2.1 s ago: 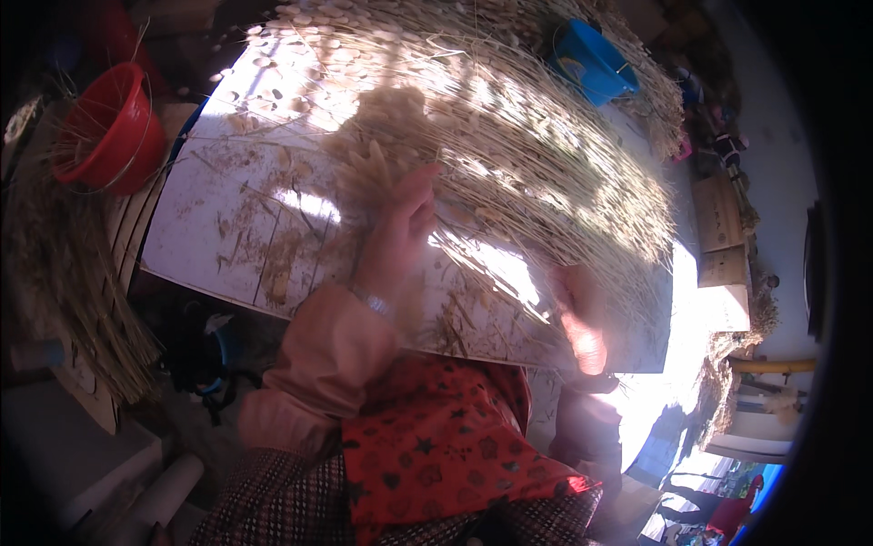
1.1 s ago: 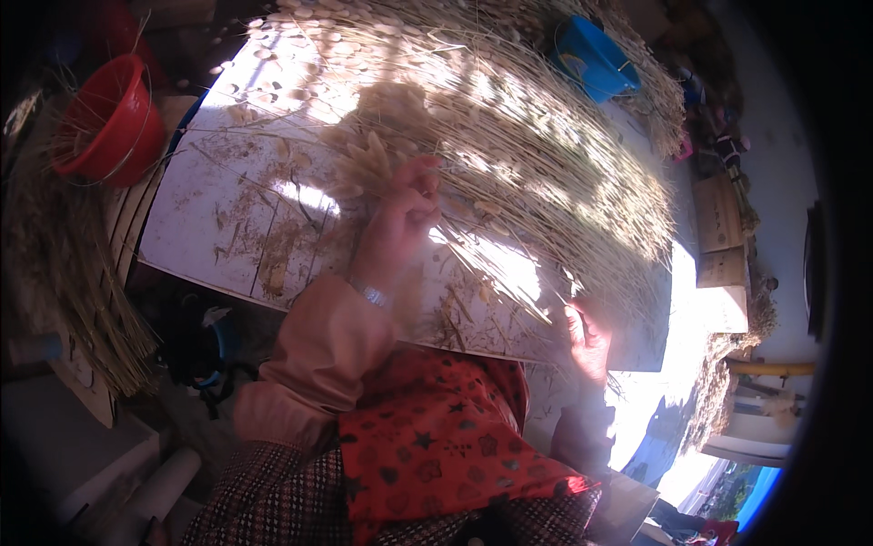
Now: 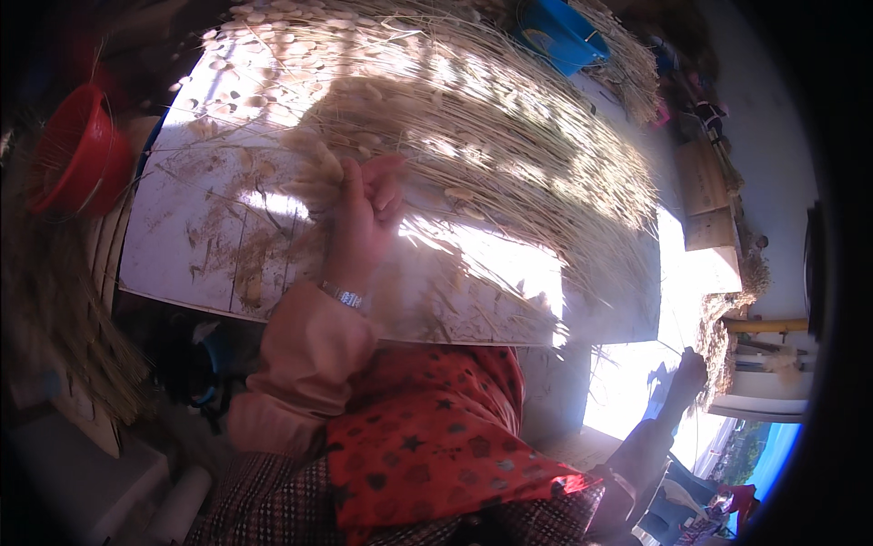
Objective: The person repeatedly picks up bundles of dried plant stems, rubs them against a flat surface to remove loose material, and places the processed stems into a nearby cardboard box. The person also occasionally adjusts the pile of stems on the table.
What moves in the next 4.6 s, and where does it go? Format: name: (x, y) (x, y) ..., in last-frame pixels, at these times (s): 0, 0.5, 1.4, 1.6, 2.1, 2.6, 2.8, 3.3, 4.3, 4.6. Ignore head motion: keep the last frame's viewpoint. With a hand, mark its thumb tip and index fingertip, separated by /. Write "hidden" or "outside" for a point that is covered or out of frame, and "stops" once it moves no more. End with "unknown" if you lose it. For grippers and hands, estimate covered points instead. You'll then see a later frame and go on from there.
bunch of dried bunny tail grass: (327, 177) (335, 175) (334, 169) (334, 173) (332, 171) (332, 172) (332, 165) (342, 169) stops
long bare dried stem: hidden hidden (402, 34) (436, 38) (250, 92) (769, 204) hidden hidden hidden hidden
left hand: (347, 155)/(400, 157) (345, 159)/(377, 190) (349, 160)/(384, 192) (350, 159)/(384, 193) (351, 158)/(391, 172) (352, 154)/(389, 175) (354, 156)/(390, 179) (362, 161)/(396, 184) (373, 164)/(401, 169) (362, 158)/(396, 176)
right hand: (674, 358)/(681, 350) (519, 190)/(524, 173) (510, 134)/(509, 124) (516, 121)/(512, 106) (492, 147)/(493, 131) (774, 267)/(786, 250) (676, 290)/(692, 269) (575, 276)/(573, 269) (487, 275)/(479, 252) (488, 207)/(484, 190)

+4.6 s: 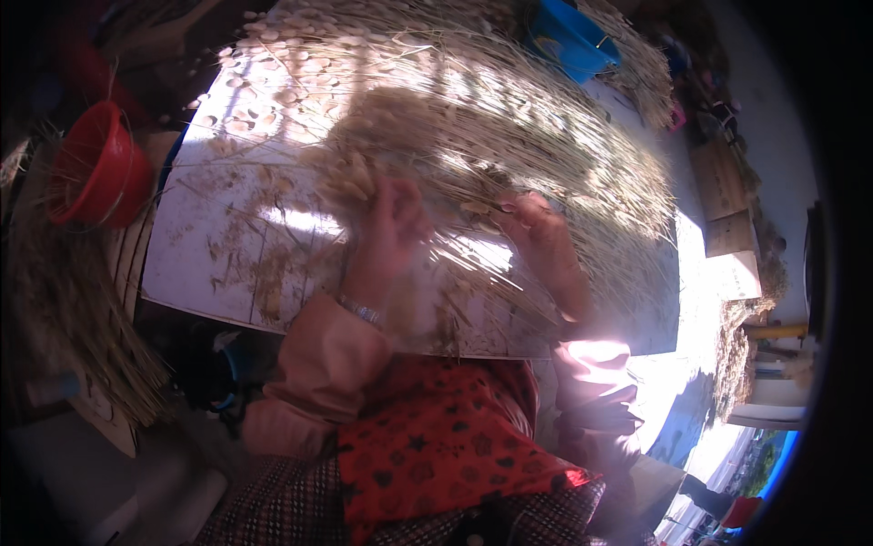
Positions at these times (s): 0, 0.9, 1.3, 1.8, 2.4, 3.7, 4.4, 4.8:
left hand: (378, 175)/(411, 192) (385, 176)/(415, 200) (394, 181)/(416, 175) (402, 193)/(416, 196) (383, 175)/(421, 176) (389, 179)/(407, 173) (381, 188)/(409, 166) (363, 171)/(402, 176)
right hand: (503, 221)/(498, 205) (535, 165)/(532, 151) (548, 286)/(548, 261) (474, 263)/(471, 247) (501, 194)/(499, 174) (525, 285)/(531, 254) (504, 274)/(502, 263) (503, 290)/(498, 280)

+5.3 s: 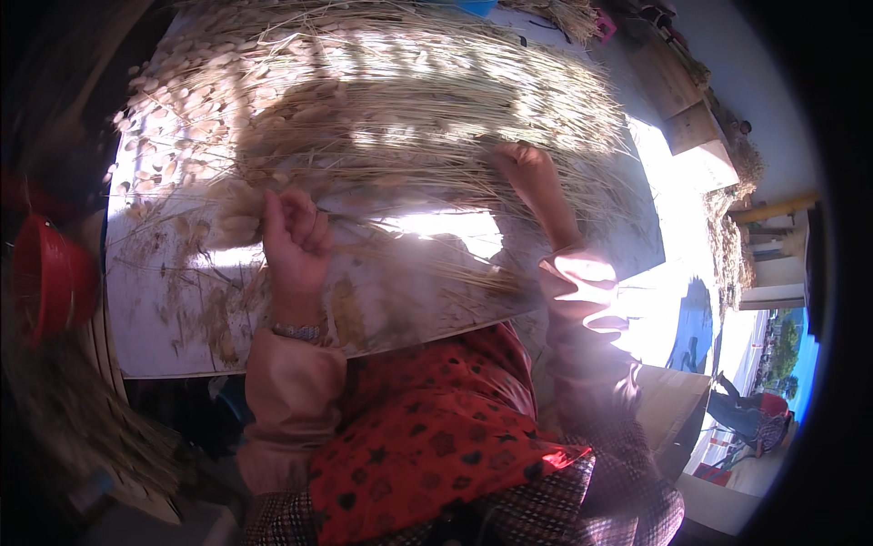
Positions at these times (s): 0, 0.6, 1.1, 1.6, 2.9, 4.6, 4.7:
left hand: (268, 192)/(299, 205) (309, 208)/(319, 181) (272, 188)/(308, 197) (267, 190)/(303, 210) (325, 214)/(319, 174) (277, 189)/(301, 203) (278, 189)/(301, 200)
right hand: (491, 157)/(493, 150) (349, 213)/(339, 200) (376, 225)/(366, 205) (384, 167)/(381, 160) (413, 215)/(407, 211) (450, 139)/(445, 132) (452, 141)/(449, 132)

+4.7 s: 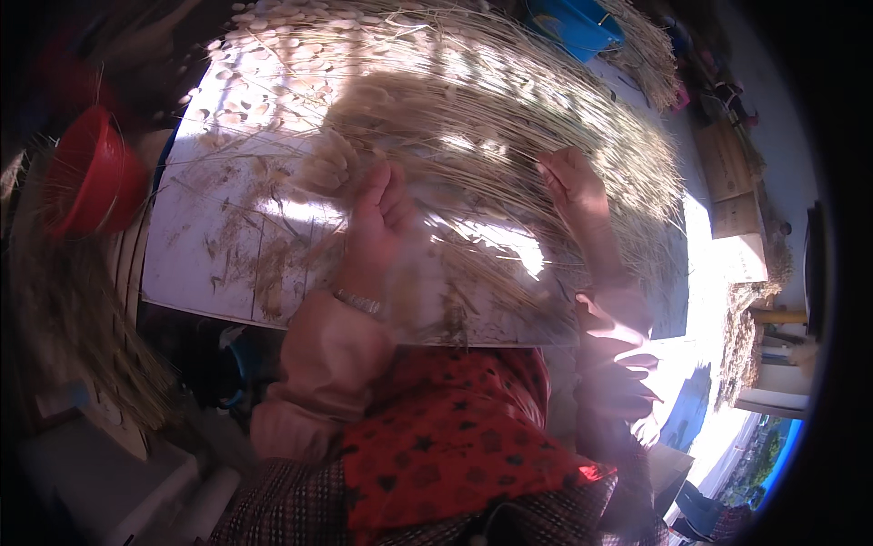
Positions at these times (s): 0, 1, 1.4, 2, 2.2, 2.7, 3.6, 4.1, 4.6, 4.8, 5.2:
single dried stem with fluffy head: hidden hidden hidden hidden hidden hidden hidden (520, 130) (427, 205) hidden hidden
left hand: (374, 162)/(394, 179) (364, 159)/(392, 182) (361, 162)/(389, 198) (356, 159)/(383, 193) (356, 158)/(381, 193) (353, 157)/(373, 191) (352, 161)/(375, 193) (388, 167)/(401, 181) (372, 165)/(401, 167) (358, 159)/(399, 173) (361, 159)/(395, 175)
right hand: (539, 170)/(538, 161) (505, 169)/(507, 153) (532, 145)/(528, 139) (646, 228)/(638, 208) (675, 259)/(670, 242) (588, 284)/(578, 266) (535, 157)/(540, 147) (527, 155)/(519, 135) (429, 232)/(408, 212) (433, 234)/(424, 214) (467, 182)/(468, 166)

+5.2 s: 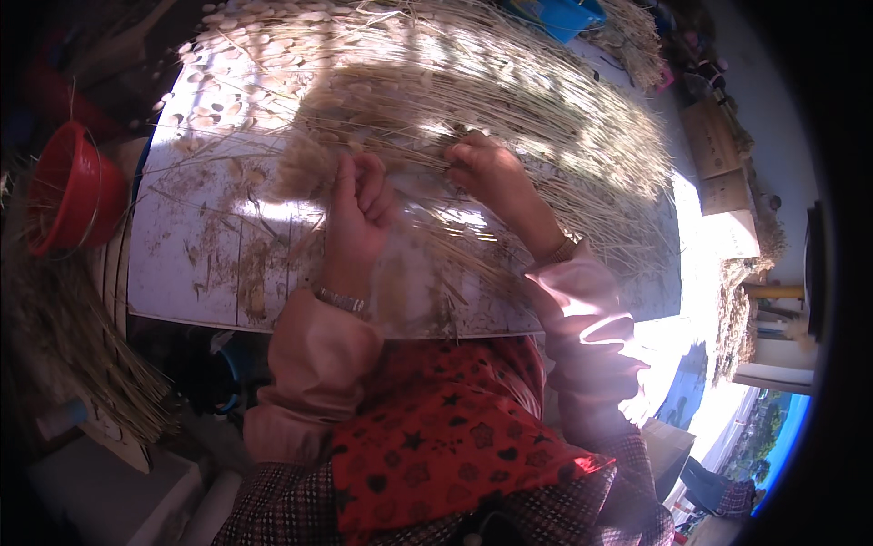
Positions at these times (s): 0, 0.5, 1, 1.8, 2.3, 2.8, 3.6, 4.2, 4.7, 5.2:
left hand: (336, 152)/(372, 167) (331, 153)/(365, 184) (329, 154)/(365, 184) (324, 154)/(355, 181) (332, 155)/(361, 174) (363, 166)/(381, 152) (330, 157)/(370, 171) (329, 156)/(368, 183) unknown
right hand: (448, 170)/(448, 153) (480, 143)/(482, 140) (541, 160)/(544, 151) (422, 120)/(424, 98) (441, 211)/(430, 193) (431, 206)/(419, 196) (438, 163)/(439, 150) (479, 149)/(476, 146) (500, 125)/(504, 115) (434, 138)/(436, 128)

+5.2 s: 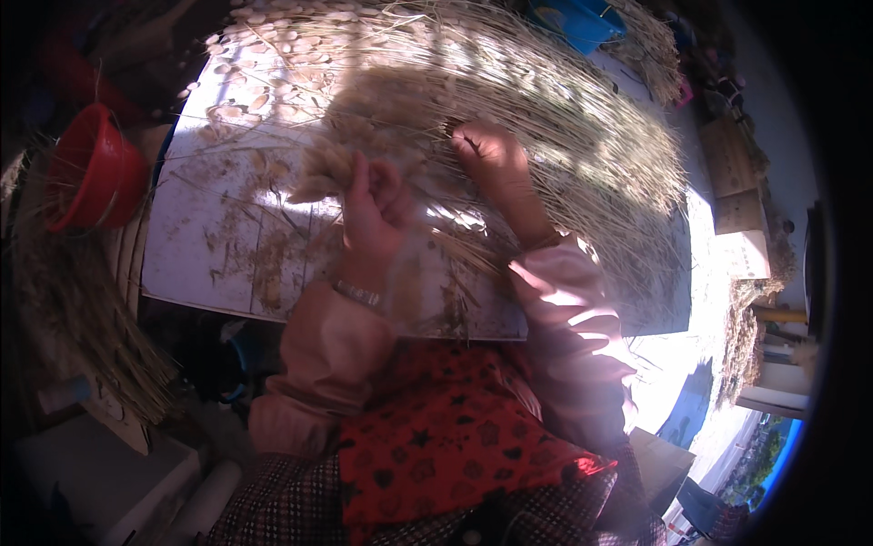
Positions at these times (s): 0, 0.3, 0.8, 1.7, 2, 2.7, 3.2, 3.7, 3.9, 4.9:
bunch of dried bunny tail grass: (334, 171) (333, 168) (338, 167) (338, 167) (337, 167) (355, 152) (342, 163) stops
left hand: (355, 153)/(387, 180) (355, 152)/(388, 181) (366, 151)/(392, 168) (370, 153)/(394, 146) (372, 153)/(395, 148) (398, 164)/(410, 150) (365, 152)/(393, 161) (380, 154)/(395, 167) (381, 156)/(394, 162) (389, 159)/(385, 151)
right hand: (455, 142)/(457, 132) (475, 174)/(474, 156) (496, 182)/(487, 170) (647, 212)/(651, 200) (510, 208)/(513, 184) (457, 214)/(447, 202) (471, 163)/(473, 144) (492, 158)/(491, 153) (511, 177)/(510, 171) (539, 240)/(540, 224)

